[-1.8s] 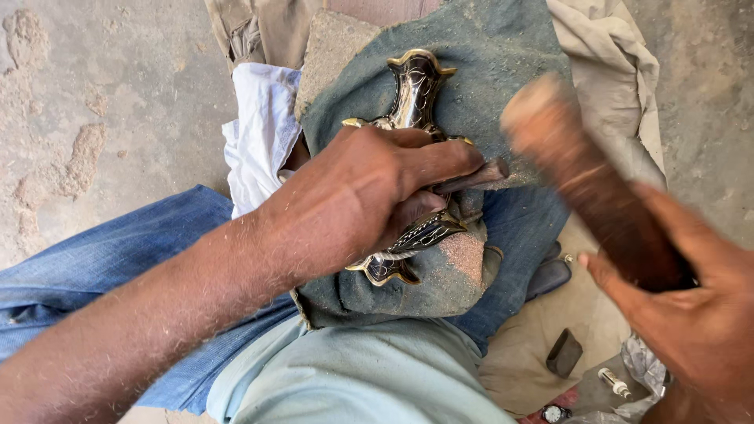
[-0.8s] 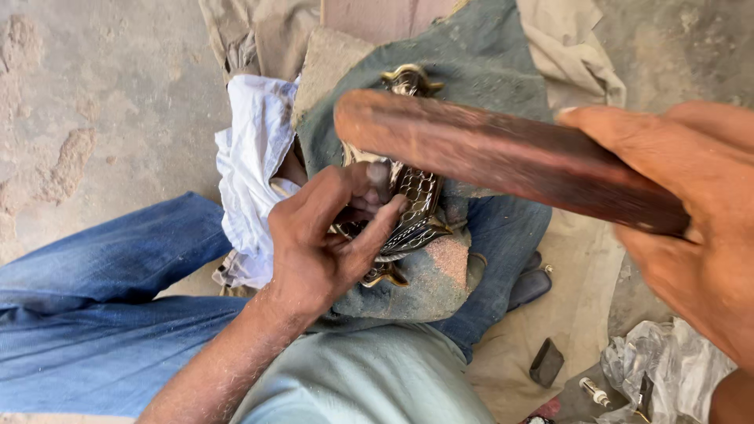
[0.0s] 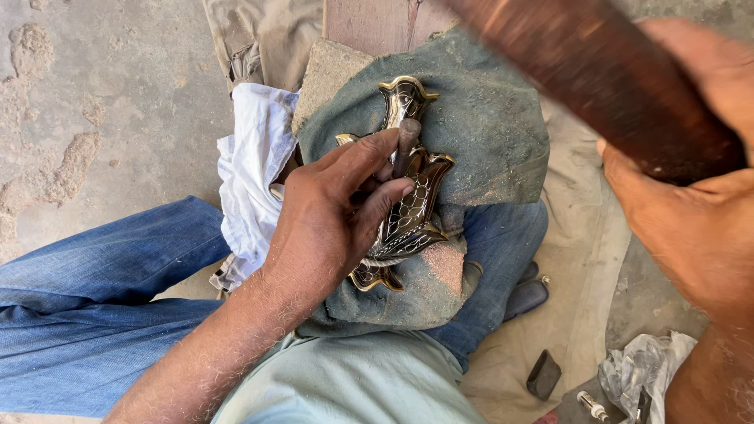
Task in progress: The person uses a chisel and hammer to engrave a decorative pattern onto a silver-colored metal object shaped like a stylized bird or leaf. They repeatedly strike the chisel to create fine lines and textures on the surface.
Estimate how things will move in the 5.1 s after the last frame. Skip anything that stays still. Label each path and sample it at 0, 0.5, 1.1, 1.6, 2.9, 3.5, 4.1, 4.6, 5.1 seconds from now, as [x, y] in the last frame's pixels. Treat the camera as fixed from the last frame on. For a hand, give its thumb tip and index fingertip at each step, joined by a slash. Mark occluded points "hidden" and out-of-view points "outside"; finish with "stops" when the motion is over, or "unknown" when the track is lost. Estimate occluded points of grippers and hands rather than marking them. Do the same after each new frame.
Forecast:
dark wooden mallet stick: [619, 82] [494, 102] [493, 149] [504, 141] [585, 283] [625, 286] [527, 280] [599, 290] [559, 249]
small steel chisel: [403, 153] [379, 162] [369, 178] [361, 196] [450, 213] [451, 183] [457, 175] [460, 198] [451, 206]
left hand: [406, 194]/[406, 130] [398, 189]/[378, 147] [389, 186]/[361, 176] [387, 197]/[355, 185] [432, 213]/[486, 203] [438, 209]/[476, 168] [434, 203]/[474, 167] [442, 220]/[487, 187] [438, 216]/[479, 194]
right hand: [602, 134]/[593, 71] [556, 141]/[541, 61] [580, 158]/[556, 81] [599, 205]/[594, 103] [490, 311]/[513, 299] [530, 284]/[545, 287] [472, 300]/[484, 289] [510, 309]/[549, 272] [509, 280]/[545, 262]

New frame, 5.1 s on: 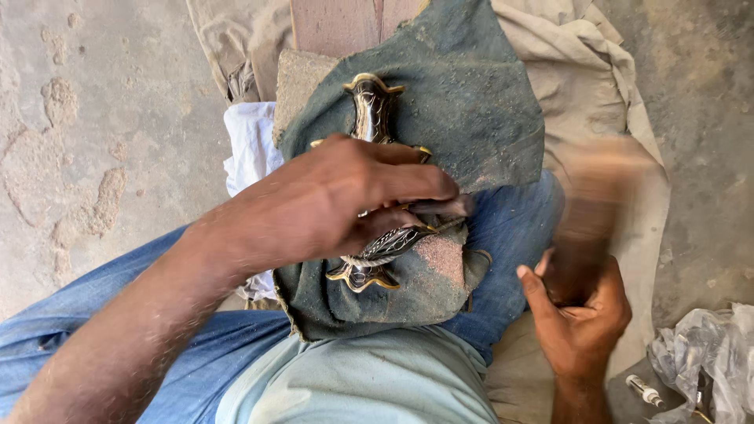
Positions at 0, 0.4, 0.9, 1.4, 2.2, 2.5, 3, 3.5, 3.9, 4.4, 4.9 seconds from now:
dark wooden mallet stick: [586, 236] [560, 237] [549, 235] [557, 234] [657, 137] [701, 111] [667, 126] [667, 241] [532, 271] [534, 263] [612, 219]
small steel chisel: [434, 208] [391, 242] [348, 276] [367, 234] [464, 135] [463, 134] [473, 138] [397, 131] [305, 192] [291, 211] [412, 103]
left hand: [422, 220]/[462, 193] outside [365, 301]/[355, 269] [385, 261]/[379, 229] [453, 171]/[477, 114] [449, 173]/[471, 114] [456, 172]/[480, 119] [390, 179]/[387, 129] [327, 221]/[313, 199] [315, 239]/[300, 224] [411, 146]/[424, 80]
right hand: [532, 273]/[570, 252] [511, 248]/[532, 234] [511, 246]/[525, 233] [520, 242]/[531, 231] [623, 197]/[653, 166] [615, 170]/[638, 135] [603, 192]/[620, 139] [549, 284]/[577, 260] [498, 290]/[512, 271] [500, 283]/[514, 262] [550, 273]/[581, 229]

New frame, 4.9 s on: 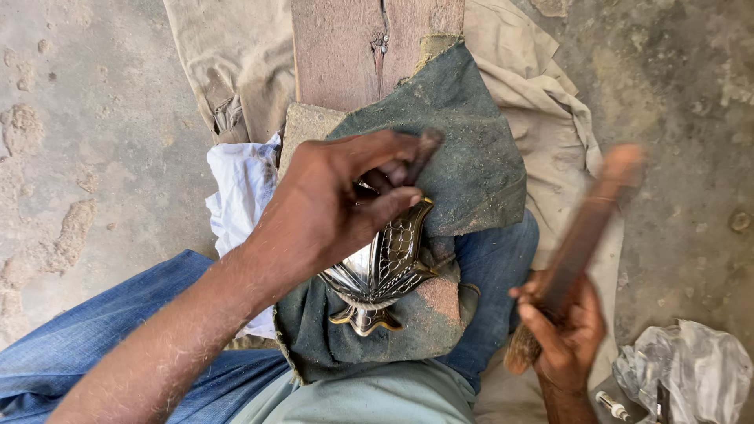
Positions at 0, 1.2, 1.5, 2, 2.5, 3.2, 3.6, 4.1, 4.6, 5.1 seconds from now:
dark wooden mallet stick: [575, 257] [525, 165] [560, 138] [656, 226] [528, 114] [529, 177] [619, 226] [566, 281] [568, 301] [543, 297]
small steel chisel: [416, 165] [437, 164] [436, 160] [423, 146] [396, 152] [435, 163] [459, 199] [464, 218] [473, 206] [468, 223]
left hand: [414, 201]/[426, 146] [420, 194]/[445, 142] [425, 192]/[444, 138] [424, 173]/[424, 144] [404, 180]/[393, 142] [429, 194]/[438, 148] [439, 212]/[485, 179] [452, 199]/[498, 203] [465, 213]/[504, 200] [451, 224]/[499, 219]
right hand: [526, 304]/[550, 265] [535, 229]/[548, 206] [552, 224]/[568, 196] [567, 244]/[584, 232] [556, 182]/[566, 141] [553, 227]/[568, 202] [536, 272]/[547, 259] [504, 312]/[519, 303] [485, 319]/[501, 306] [479, 325]/[498, 310]

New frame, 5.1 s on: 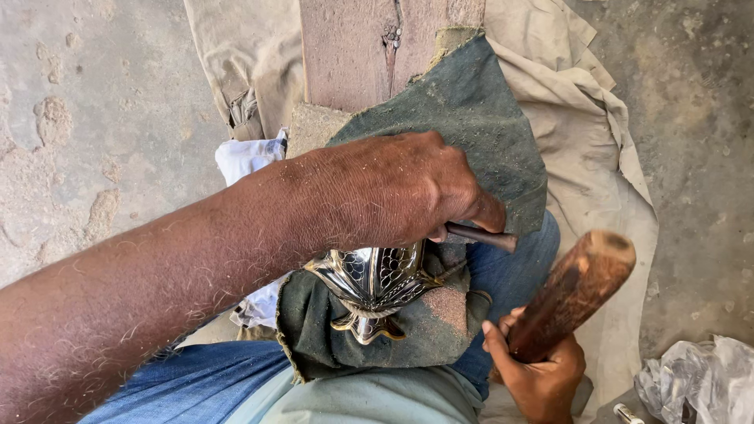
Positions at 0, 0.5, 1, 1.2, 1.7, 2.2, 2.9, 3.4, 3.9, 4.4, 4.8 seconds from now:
dark wooden mallet stick: [560, 306] [597, 344] [634, 338] [579, 272] [636, 222] [587, 235] [567, 251] [561, 234] [567, 204] [542, 127] [549, 146]
small steel chisel: [471, 234] [477, 246] [478, 176] [456, 165] [468, 171] [463, 158] [472, 175] [473, 186] [459, 172] [400, 161] [385, 162]
left hand: [453, 235]/[506, 231] [477, 221]/[507, 244] [465, 191]/[513, 167] [440, 199]/[469, 141] [446, 201]/[489, 142] [443, 192]/[476, 129] [449, 207]/[498, 151] [452, 208]/[504, 168] [447, 195]/[480, 151] [411, 189]/[400, 143] [397, 187]/[369, 173]
right hand: [489, 330]/[509, 317] [491, 322]/[509, 318] [514, 319]/[535, 311] [516, 301]/[538, 277] [536, 276]/[572, 251] [529, 285]/[551, 267] [515, 297]/[536, 279] [523, 285]/[555, 255] [556, 257]/[580, 214] [579, 183]/[585, 104] [587, 161]/[590, 94]

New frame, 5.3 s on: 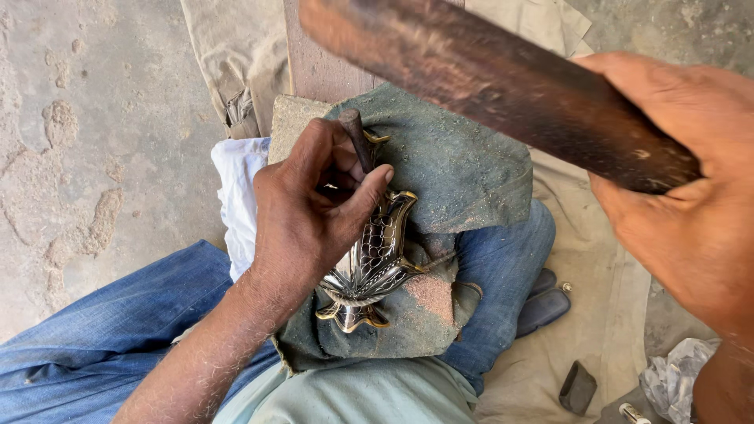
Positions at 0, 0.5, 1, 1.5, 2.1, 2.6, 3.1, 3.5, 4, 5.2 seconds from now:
dark wooden mallet stick: [524, 94] [574, 85] [559, 160] [578, 197] [564, 287] [516, 312] [565, 328] [522, 295] [576, 283] [615, 301]
small steel chisel: [362, 147] [388, 146] [437, 150] [442, 176] [459, 192] [468, 198] [470, 232] [462, 207] [467, 202] [458, 212]
left hand: [387, 177]/[348, 165] [400, 180]/[379, 151] [425, 187]/[442, 136] [422, 210]/[459, 157] [443, 213]/[501, 178] [435, 219]/[499, 193] [457, 208]/[474, 220] [444, 198]/[493, 197] [435, 225]/[496, 184] [432, 209]/[484, 199]
right hand: [595, 152]/[600, 80] [577, 149]/[575, 70] [573, 211]/[587, 147] [538, 258]/[568, 210] [499, 342]/[518, 301] [470, 357]/[488, 326] [470, 339]/[492, 324] [488, 333]/[505, 315] [514, 333]/[540, 289] [523, 343]/[545, 323]

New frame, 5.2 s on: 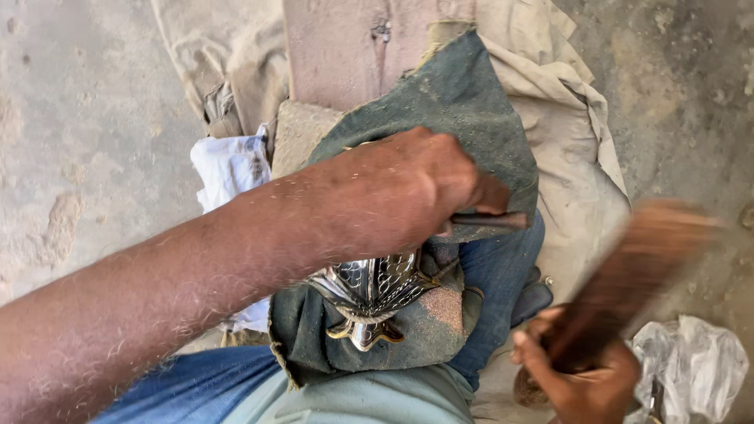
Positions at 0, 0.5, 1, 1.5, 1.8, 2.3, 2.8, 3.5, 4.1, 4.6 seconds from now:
dark wooden mallet stick: [607, 297] [610, 226] [665, 175] [603, 96] [606, 67] [577, 139] [660, 171] [532, 263] [565, 300] [530, 288]
small steel chisel: [481, 220] [471, 185] [409, 161] [393, 163] [392, 165] [428, 164] [459, 179] [465, 226] [480, 232] [478, 236]
left hand: [454, 217]/[506, 207] [450, 208]/[501, 162] [423, 195]/[397, 172] [411, 196]/[381, 173] [413, 198]/[385, 173] [425, 201]/[420, 157] [442, 210]/[477, 158] [452, 230]/[498, 216] [460, 234]/[505, 225] [471, 220]/[504, 231]
right hand: [522, 338]/[542, 318] [555, 300]/[561, 276] [587, 259]/[617, 211] [655, 166]/[655, 99] [641, 136]/[620, 73] [619, 193]/[602, 117] [591, 254]/[627, 208] [507, 293]/[520, 284] [490, 325]/[512, 308] [491, 316]/[509, 308]

